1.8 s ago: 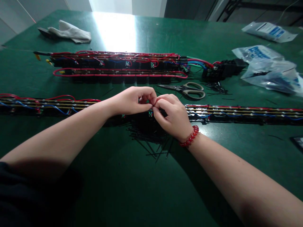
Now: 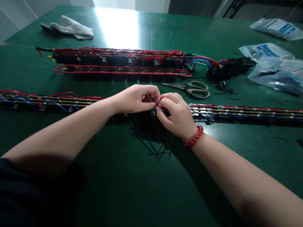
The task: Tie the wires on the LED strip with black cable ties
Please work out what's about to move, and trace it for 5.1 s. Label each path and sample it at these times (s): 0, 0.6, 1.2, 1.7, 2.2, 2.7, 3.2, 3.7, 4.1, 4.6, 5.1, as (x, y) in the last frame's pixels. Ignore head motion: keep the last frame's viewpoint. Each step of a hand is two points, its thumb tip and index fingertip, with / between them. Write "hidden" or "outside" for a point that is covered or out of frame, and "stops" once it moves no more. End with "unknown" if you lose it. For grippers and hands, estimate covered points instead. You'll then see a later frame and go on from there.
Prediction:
left hand: (153, 104)/(157, 104) (153, 104)/(157, 104) (153, 104)/(157, 104) (152, 104)/(157, 101) (154, 105)/(157, 99) (153, 103)/(158, 100) (152, 104)/(161, 94) (155, 105)/(161, 96) (156, 108)/(163, 98) (156, 108)/(164, 102) (160, 109)/(164, 105)
right hand: (158, 106)/(157, 111) (157, 107)/(157, 111) (157, 107)/(157, 111) (157, 104)/(156, 107) (156, 104)/(157, 106) (157, 104)/(156, 107) (157, 103)/(157, 107) (159, 102)/(159, 107) (160, 102)/(162, 108) (161, 104)/(158, 107) (161, 107)/(161, 106)

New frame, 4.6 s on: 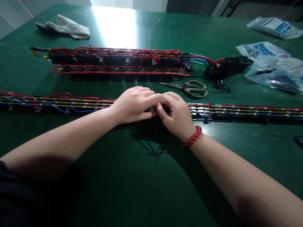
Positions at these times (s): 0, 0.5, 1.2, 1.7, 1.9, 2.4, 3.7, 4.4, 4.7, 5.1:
left hand: (154, 109)/(162, 102) (157, 109)/(161, 106) (156, 111)/(167, 106) (156, 110)/(165, 102) (154, 109)/(157, 102) (152, 108)/(157, 102) (156, 109)/(158, 107) (153, 108)/(155, 108) (154, 109)/(155, 108) (153, 110)/(153, 111)
right hand: (158, 105)/(156, 107) (158, 107)/(158, 107) (162, 106)/(161, 104) (159, 105)/(159, 104) (159, 106)/(158, 104) (156, 105)/(158, 104) (157, 103)/(161, 105) (158, 105)/(158, 107) (158, 105)/(159, 107) (162, 101)/(163, 104)

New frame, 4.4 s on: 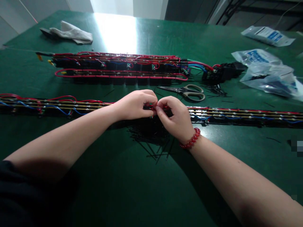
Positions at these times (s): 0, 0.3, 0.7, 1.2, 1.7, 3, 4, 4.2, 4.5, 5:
left hand: (153, 111)/(155, 110) (154, 111)/(155, 110) (153, 113)/(153, 114) (154, 114)/(152, 114) (154, 113)/(152, 114) (151, 126)/(149, 126) (155, 122)/(154, 123) (156, 120)/(154, 119) (158, 114)/(153, 115) (158, 103)/(154, 105)
right hand: (158, 107)/(158, 109) (158, 107)/(159, 110) (161, 104)/(162, 107) (162, 104)/(162, 108) (159, 107)/(160, 109) (162, 105)/(165, 106) (162, 104)/(162, 104) (164, 103)/(161, 104) (161, 107)/(159, 108) (163, 105)/(161, 111)

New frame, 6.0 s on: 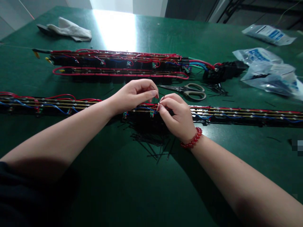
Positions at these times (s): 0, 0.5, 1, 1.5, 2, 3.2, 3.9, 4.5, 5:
black cable tie: (159, 99) (158, 97) (158, 99) (157, 99) (157, 100) (158, 100) (158, 101) (171, 94) (170, 96)
left hand: (157, 93)/(157, 97) (156, 88)/(153, 93) (159, 98)/(156, 98) (157, 98)/(155, 98) (157, 100)/(156, 101) (156, 96)/(156, 96) (155, 93)/(154, 94) (155, 98)/(154, 100) (148, 113)/(148, 99)
right hand: (159, 105)/(158, 110) (158, 106)/(159, 111) (158, 107)/(158, 111) (158, 106)/(158, 111) (158, 107)/(158, 111) (158, 107)/(159, 111) (159, 106)/(158, 111) (164, 97)/(161, 95) (164, 100)/(162, 103)

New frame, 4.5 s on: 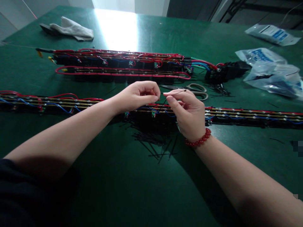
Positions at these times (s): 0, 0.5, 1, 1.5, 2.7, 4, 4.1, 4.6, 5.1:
long LED strip with colored wires: (152, 112) (152, 112) (153, 112) (147, 112) (176, 111) stops
black cable tie: (173, 94) (172, 96) (166, 104) (163, 108) (160, 106) (162, 103) stops
left hand: (158, 98)/(156, 100) (150, 113)/(150, 99) (130, 109)/(131, 108) (138, 112)/(138, 105) (156, 110)/(161, 103) (155, 101)/(156, 103) stops
right hand: (166, 97)/(163, 95) (166, 100)/(164, 103) (163, 107)/(161, 108) (160, 109)/(158, 109) (159, 109)/(158, 112) (161, 104)/(160, 106) stops

